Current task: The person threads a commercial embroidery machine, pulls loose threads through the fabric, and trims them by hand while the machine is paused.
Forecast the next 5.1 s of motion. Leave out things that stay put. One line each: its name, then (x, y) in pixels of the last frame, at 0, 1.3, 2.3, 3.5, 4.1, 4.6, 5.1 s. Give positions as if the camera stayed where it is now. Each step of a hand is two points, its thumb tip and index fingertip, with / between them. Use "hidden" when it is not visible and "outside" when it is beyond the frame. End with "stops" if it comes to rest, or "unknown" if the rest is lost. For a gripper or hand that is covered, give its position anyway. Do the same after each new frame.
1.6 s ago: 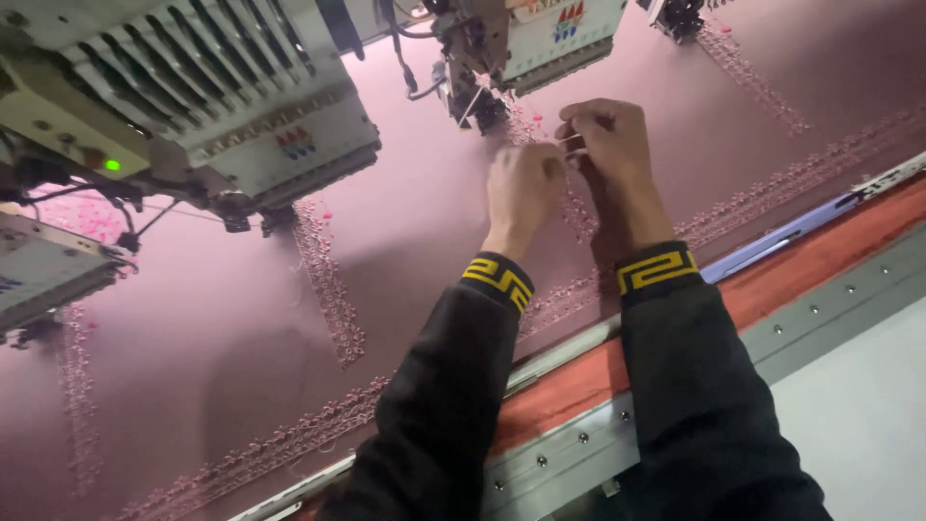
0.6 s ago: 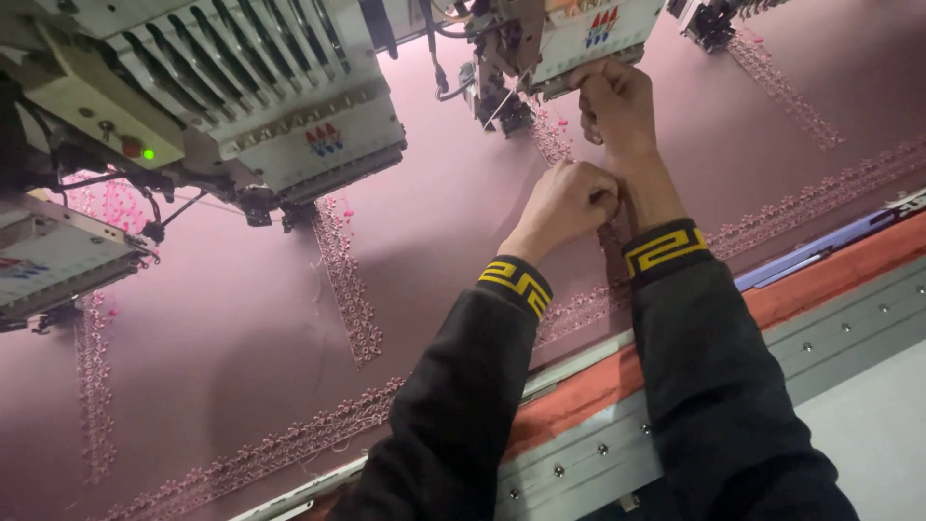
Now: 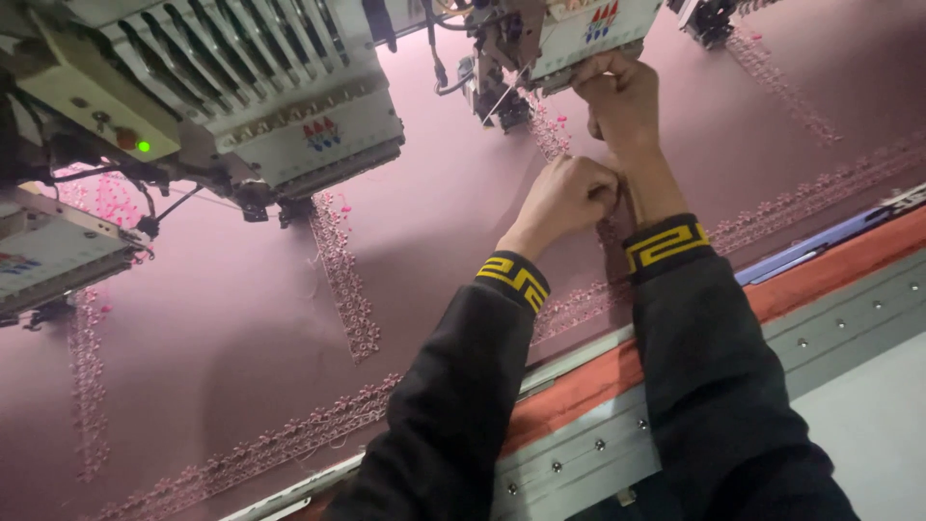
left hand: (595, 201)/(599, 206) (537, 305)/(537, 311) outside unknown
right hand: (586, 85)/(582, 90) (549, 311)/(553, 249) unknown

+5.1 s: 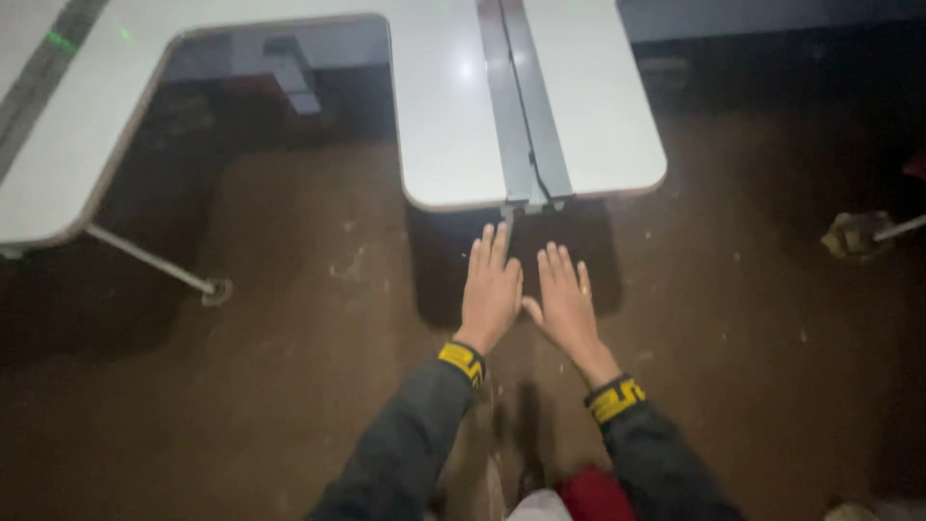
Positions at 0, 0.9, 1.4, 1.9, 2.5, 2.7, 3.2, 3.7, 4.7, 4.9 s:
left hand: (521, 273)/(513, 267) (536, 257)/(531, 254) (536, 251)/(532, 250) (539, 266)/(534, 265) (475, 280)/(474, 282) (421, 257)/(418, 259) (336, 186)/(320, 174) (309, 83)/(295, 70) outside outside
right hand: (525, 302)/(542, 254) (543, 262)/(550, 229) (548, 264)/(548, 245) (555, 290)/(554, 258) (498, 309)/(498, 265) (446, 285)/(447, 240) (354, 216)/(358, 173) (330, 117)/(334, 78) outside outside

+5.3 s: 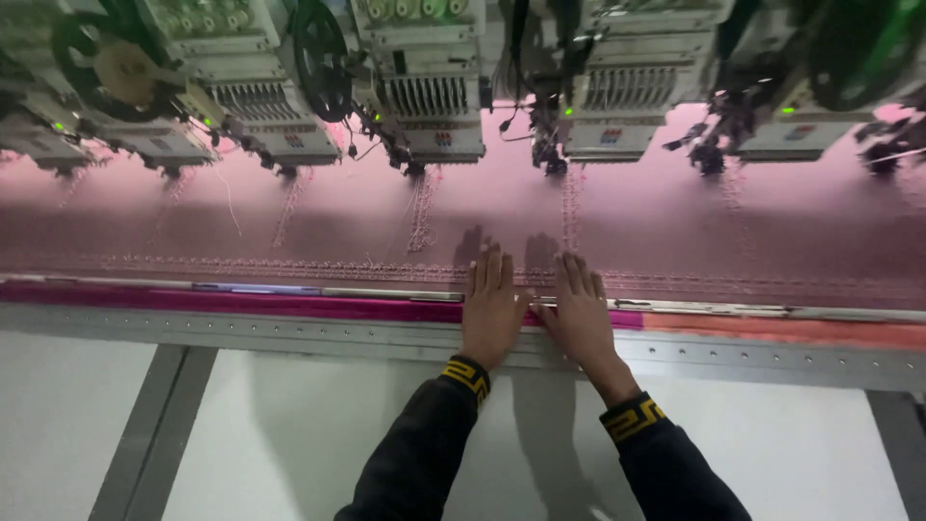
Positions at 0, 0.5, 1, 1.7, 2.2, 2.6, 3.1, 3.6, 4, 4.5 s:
tangled pink thread strands: hidden hidden hidden (400, 217) (401, 219) (420, 178) (416, 170) (424, 195) stops
left hand: (534, 295)/(508, 257) (464, 232)/(449, 208) (419, 175)/(416, 166) (424, 169)/(421, 159) (422, 167)/(424, 163) (413, 175)/(421, 174) (410, 178)/(416, 171) (417, 195)/(423, 188) (415, 215)/(420, 211) (412, 199)/(421, 190)
right hand: (533, 309)/(557, 257) (457, 231)/(469, 202) (428, 208)/(428, 189) (426, 215)/(423, 185) (427, 206)/(423, 183) (429, 184)/(426, 170) (412, 177)/(409, 165) (426, 198)/(428, 199) (418, 186)/(411, 186) (429, 209)/(425, 204)

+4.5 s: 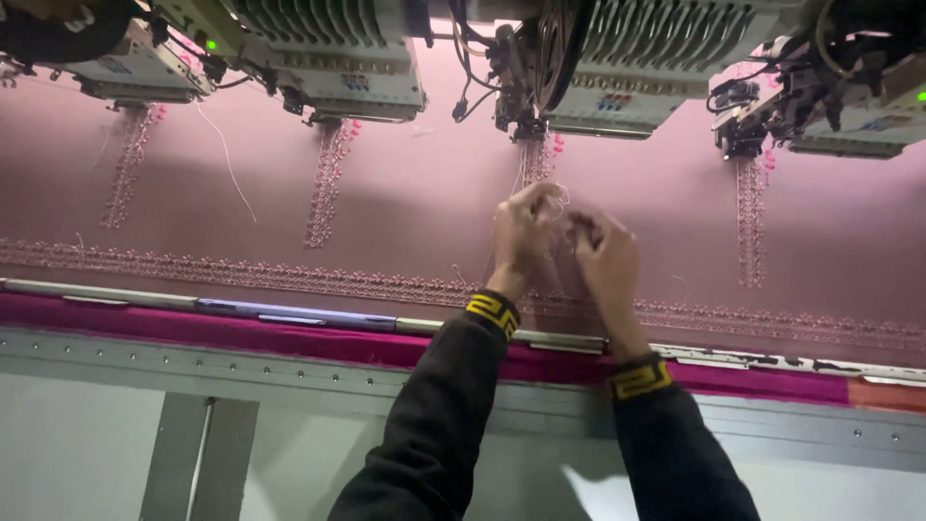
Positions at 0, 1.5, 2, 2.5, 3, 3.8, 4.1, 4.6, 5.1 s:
tangled pink thread strands: (564, 207) (543, 193) (545, 225) (520, 274) (570, 266) (536, 255) (514, 257) (501, 270) (490, 271)
left hand: (546, 202)/(563, 190) (538, 226)/(546, 212) (544, 236)/(552, 227) (478, 235)/(489, 226) (540, 252)/(528, 216) (537, 240)/(541, 239) (475, 234)/(486, 234) (441, 244)/(444, 248) (441, 250)/(444, 250)
right hand: (577, 224)/(570, 213) (554, 144)/(549, 140) (556, 172)/(554, 144) (518, 301)/(513, 306) (613, 273)/(601, 261) (541, 281)/(552, 244) (542, 267)/(540, 266) (546, 279)/(535, 255) (527, 262)/(520, 256)

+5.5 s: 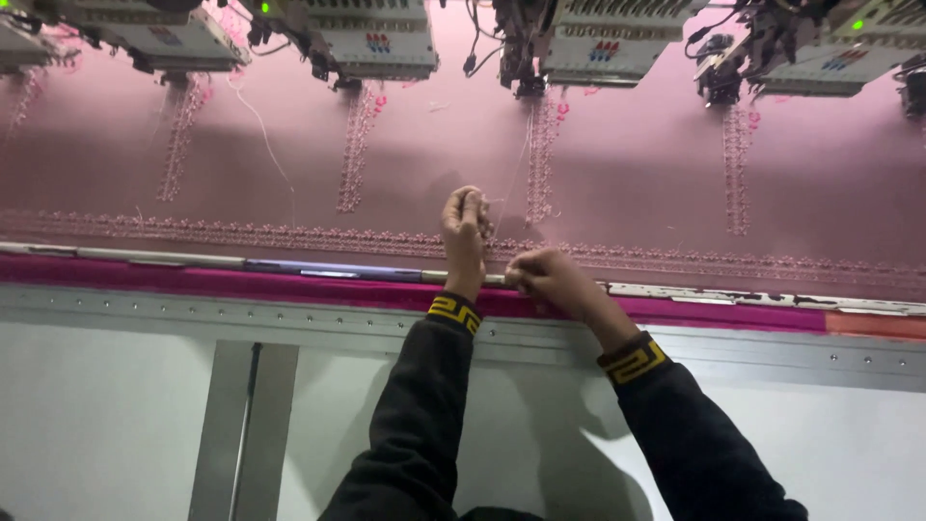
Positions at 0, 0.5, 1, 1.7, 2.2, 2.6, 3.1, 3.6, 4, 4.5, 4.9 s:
tangled pink thread strands: (495, 220) (498, 201) (484, 202) (517, 216) (518, 202) (515, 214) (532, 195) (547, 200) (550, 197) (547, 207) (503, 232)
left hand: (473, 192)/(480, 194) (490, 201)/(494, 201) (473, 199)/(479, 199) (497, 209)/(491, 206) (504, 208)/(518, 201) (501, 232)/(509, 228) (516, 160)/(515, 161) (519, 143)/(519, 145) (519, 135)/(523, 135) (530, 187)/(535, 194) (498, 213)/(510, 205)
right hand: (519, 283)/(509, 291) (518, 192)/(517, 195) (499, 185)/(501, 180) (537, 196)/(529, 193) (529, 178)/(523, 168) (514, 184)/(498, 184) (558, 183)/(546, 169) (570, 187)/(565, 170) (577, 195)/(570, 178) (571, 192)/(563, 178) (520, 246)/(494, 240)

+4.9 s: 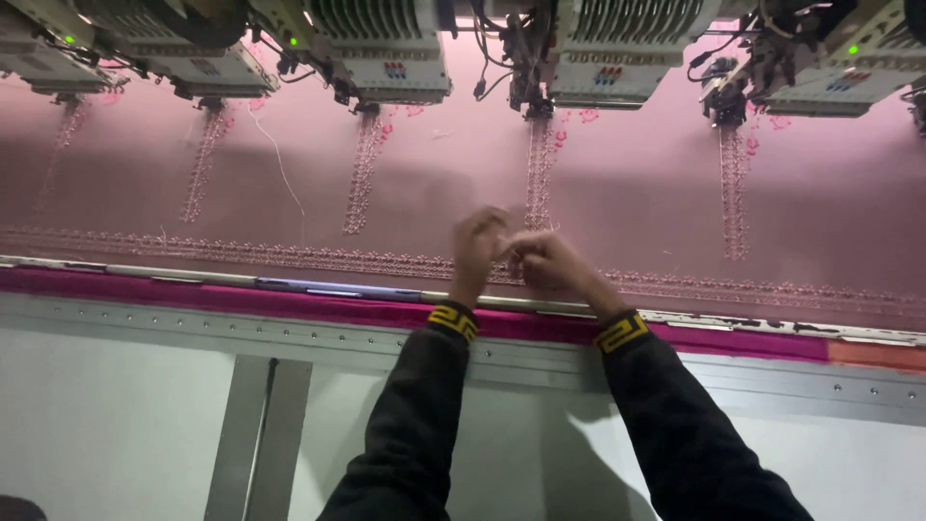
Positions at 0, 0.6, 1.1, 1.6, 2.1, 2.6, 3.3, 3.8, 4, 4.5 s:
tangled pink thread strands: (506, 249) (478, 258) (464, 272) (421, 269) (385, 266) (350, 269) hidden hidden hidden hidden
long white thread: (281, 165) (281, 165) (281, 165) (281, 165) (303, 176) (295, 180) (287, 183) (281, 186) (289, 202) (353, 256)
left hand: (501, 231)/(513, 223) (476, 272)/(471, 257) (464, 253)/(474, 249) (402, 267)/(403, 250) (342, 252)/(320, 234) (295, 237)/(303, 238) (353, 300)/(357, 287) (272, 232)/(291, 217) (296, 248)/(304, 234) (298, 252)/(312, 244)
right hand: (523, 263)/(497, 257) (491, 282)/(481, 252) (470, 245)/(449, 225) (403, 247)/(391, 242) (415, 228)/(403, 231) (376, 240)/(368, 244) (315, 194)/(300, 184) (376, 316)/(367, 325) (389, 285)/(386, 300) (337, 284)/(331, 291)

